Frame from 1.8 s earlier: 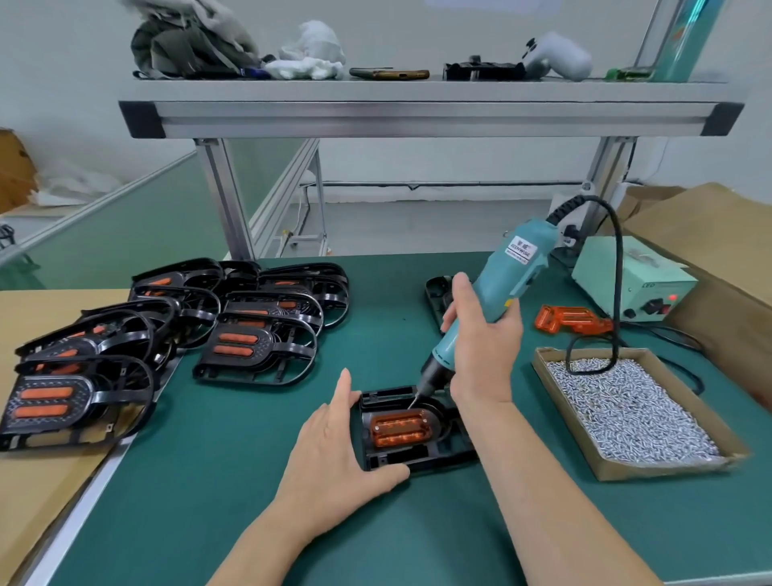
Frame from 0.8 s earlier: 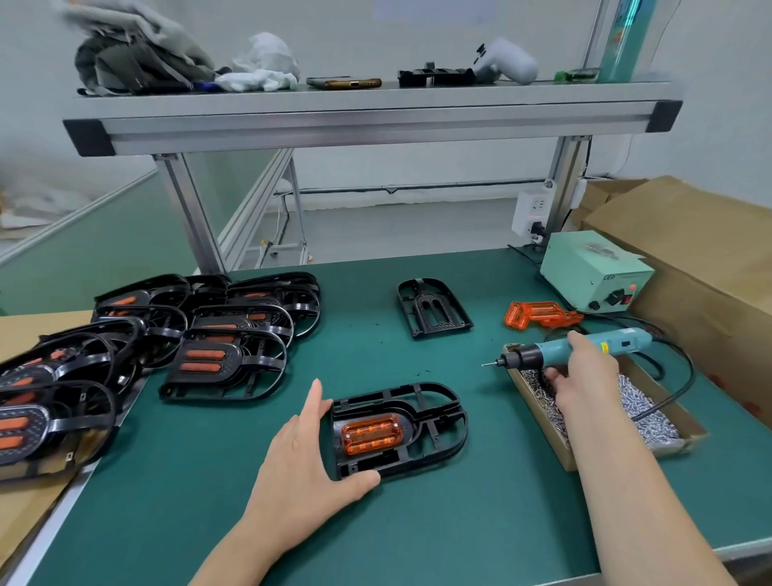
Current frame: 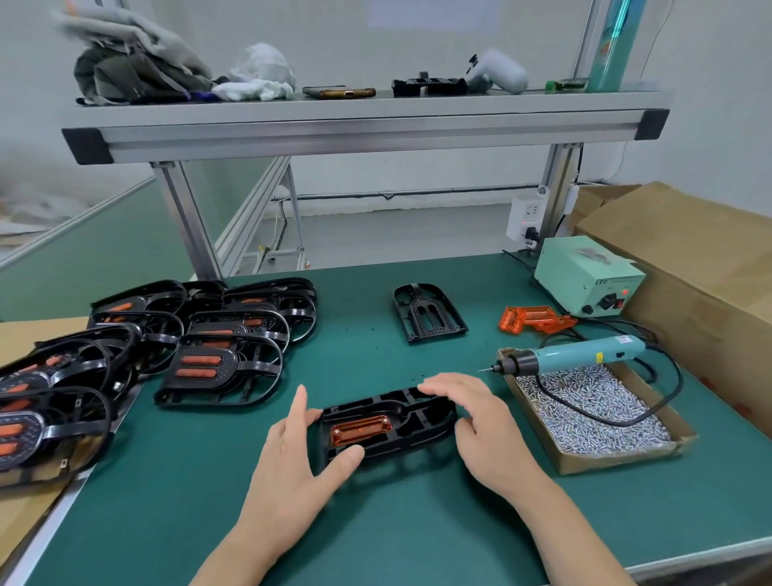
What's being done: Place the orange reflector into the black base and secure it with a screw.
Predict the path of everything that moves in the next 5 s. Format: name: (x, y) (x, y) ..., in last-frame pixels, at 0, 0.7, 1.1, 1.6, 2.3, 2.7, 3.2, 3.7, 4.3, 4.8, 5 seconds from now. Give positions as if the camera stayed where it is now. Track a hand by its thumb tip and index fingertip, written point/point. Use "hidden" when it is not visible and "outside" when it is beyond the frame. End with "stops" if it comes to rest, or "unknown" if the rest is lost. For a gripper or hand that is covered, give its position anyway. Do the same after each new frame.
black base with fitted orange reflector: (387, 425) (348, 364) (302, 376) (242, 375) (210, 369) (210, 374) (204, 378) stops
black plastic base: (428, 312) (428, 312) (428, 312) (428, 312) (428, 312) (428, 312) (428, 312) (428, 312) (420, 303) (377, 313) (362, 336)
left hand: (354, 448)/(298, 379) (310, 423)/(305, 408) (292, 413)/(301, 444) (252, 412)/(260, 430) (215, 399)/(228, 414) (207, 396)/(229, 413) (240, 394)/(262, 434) (346, 415)/(344, 429) (340, 416)/(341, 430) (346, 407)/(342, 417) (341, 398)/(335, 395)
right hand: (475, 426)/(423, 388) (403, 380)/(396, 387) (363, 383)/(352, 382) (385, 386)/(369, 392) (383, 395)/(369, 396) (381, 398)/(367, 397) (380, 402)/(367, 398) (370, 392)/(364, 387) (432, 334)/(414, 328) (393, 332)/(394, 327) (380, 357)/(384, 359)

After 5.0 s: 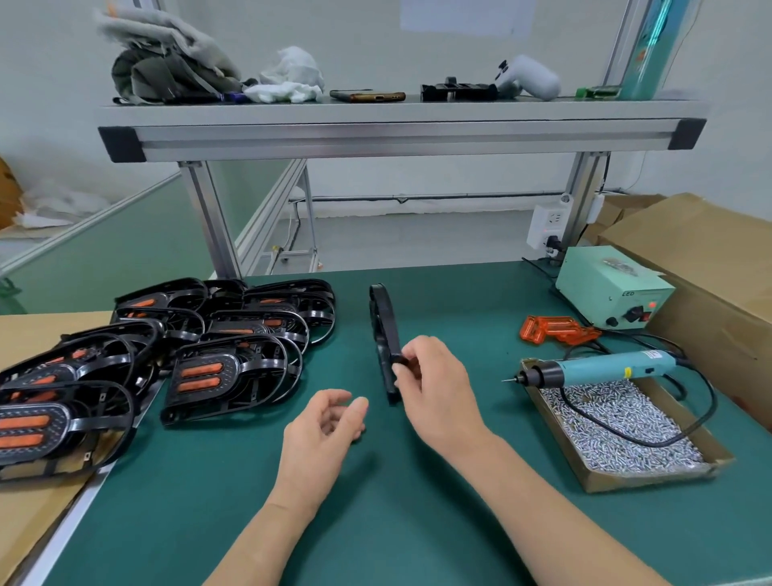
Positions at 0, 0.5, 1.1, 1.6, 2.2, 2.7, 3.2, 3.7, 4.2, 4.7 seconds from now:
black plastic base: (385, 341) (371, 352) (385, 392) (426, 433) (430, 443) stops
orange reflector: hidden hidden hidden hidden hidden (481, 328) (415, 367) (395, 408) stops
left hand: (363, 403)/(355, 399) (363, 406)/(316, 357) (382, 441)/(337, 362) (393, 461)/(377, 371) (420, 482)/(383, 372) (402, 437)/(373, 371) (386, 423)/(358, 373) (386, 424)/(370, 378) (386, 431)/(376, 396) (388, 431)/(377, 405)
right hand: (402, 363)/(407, 365) (361, 423)/(366, 428) (447, 404)/(424, 381) (497, 320)/(489, 309) (533, 338)/(526, 336) (485, 351)/(486, 326) (424, 390)/(416, 348) (408, 428)/(393, 374) (413, 432)/(411, 401) (425, 402)/(427, 398)

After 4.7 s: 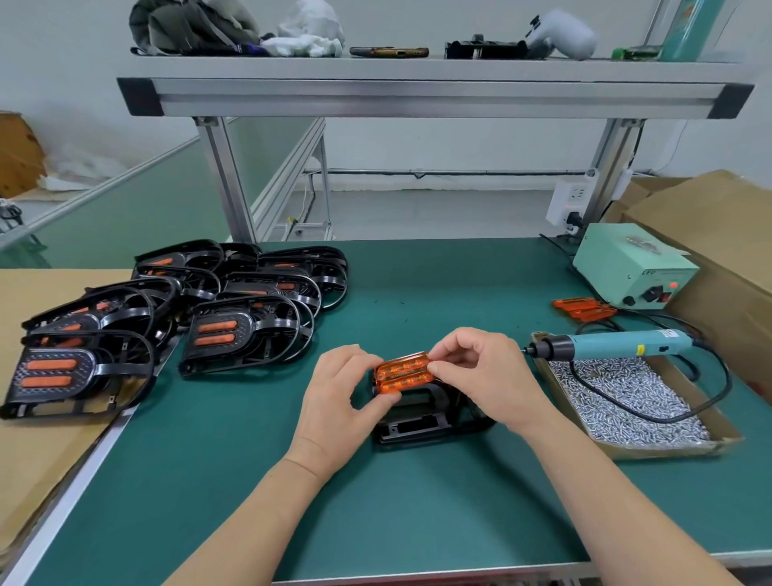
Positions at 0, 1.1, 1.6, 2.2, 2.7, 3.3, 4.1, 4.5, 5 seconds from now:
orange reflector: (404, 373) (409, 396) (414, 403) stops
left hand: (394, 391)/(385, 367) (350, 388)/(373, 379) (387, 399)/(392, 403) (392, 403)/(394, 401) (390, 392)/(399, 378) (428, 382)/(437, 370) (408, 377)/(416, 380) (368, 387)/(376, 391) (368, 387)/(375, 390)
right hand: (433, 366)/(434, 363) (433, 383)/(433, 383) (431, 390)/(432, 392) (519, 359)/(513, 363) (586, 400)/(571, 404) (509, 356)/(511, 356) (430, 348)/(433, 362) (586, 344)/(607, 350) (593, 316)/(589, 330)

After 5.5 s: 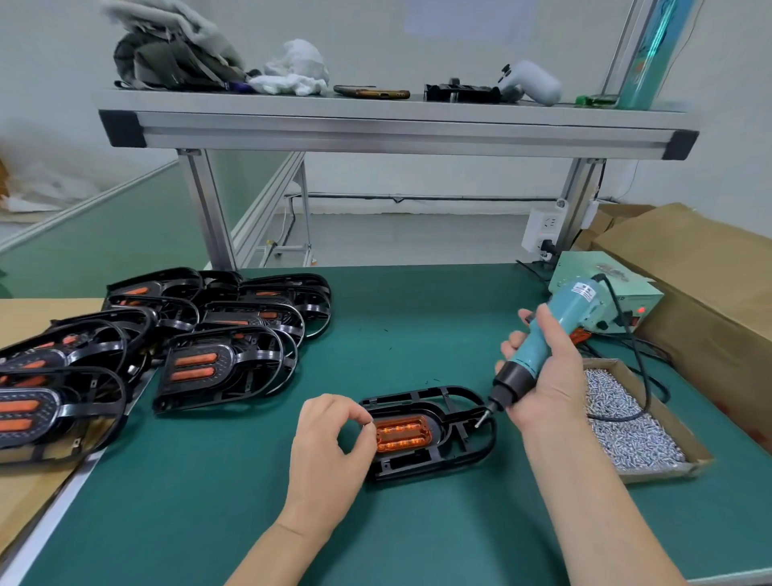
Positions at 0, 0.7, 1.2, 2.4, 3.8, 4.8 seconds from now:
teal electric screwdriver: (543, 342) (488, 334) (492, 341) (494, 338) (470, 316) (529, 309)
left hand: (367, 429)/(371, 431) (392, 425)/(396, 435) (395, 428)/(399, 428) (395, 433)/(391, 417) (413, 441)/(418, 439) (411, 441)/(417, 442)
right hand: (533, 305)/(521, 312) (468, 293)/(466, 304) (466, 303)/(472, 314) (469, 306)/(482, 318) (430, 306)/(440, 314) (516, 274)/(517, 292)

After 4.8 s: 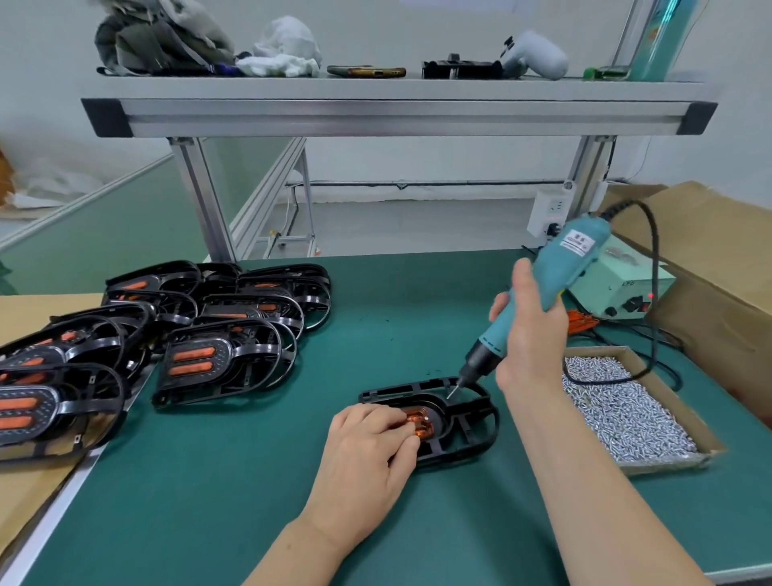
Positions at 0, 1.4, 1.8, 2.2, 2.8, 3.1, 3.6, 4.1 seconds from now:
teal electric screwdriver: (533, 297) (591, 351) stops
left hand: (412, 434)/(419, 434) (417, 436)/(419, 425) (414, 434)/(413, 425) (414, 435)/(413, 427) (415, 434)/(413, 427) (411, 434)/(412, 421) (393, 422)/(396, 413) (387, 422)/(389, 428)
right hand: (520, 261)/(520, 279) (563, 377)/(578, 371) (564, 409)/(555, 401) (561, 399)/(564, 411) (572, 375)/(564, 383) (519, 362)/(520, 355) (398, 411)/(402, 407) (424, 387)/(424, 390)

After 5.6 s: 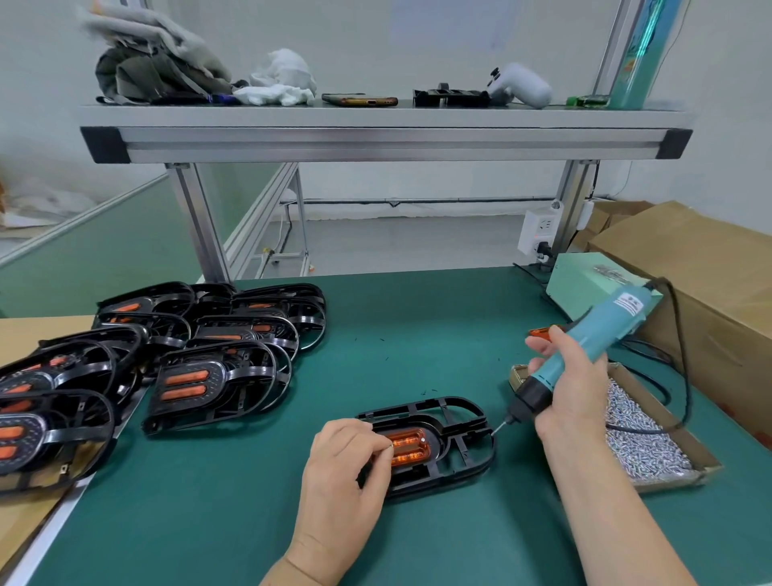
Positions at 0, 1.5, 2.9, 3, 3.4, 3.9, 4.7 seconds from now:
teal electric screwdriver: (579, 349) (475, 360) (474, 358) (472, 359) (470, 361) stops
left hand: (386, 444)/(390, 449) (370, 439)/(375, 439) (365, 438)/(370, 437) (364, 439)/(369, 437) (363, 438)/(369, 436) (364, 439)/(370, 436) (357, 440)/(361, 437)
right hand: (551, 327)/(565, 330) (452, 323)/(462, 333) (455, 323)/(464, 330) (453, 324)/(461, 333) (452, 326)/(461, 335) (452, 330)/(460, 337) (445, 329)/(455, 336)

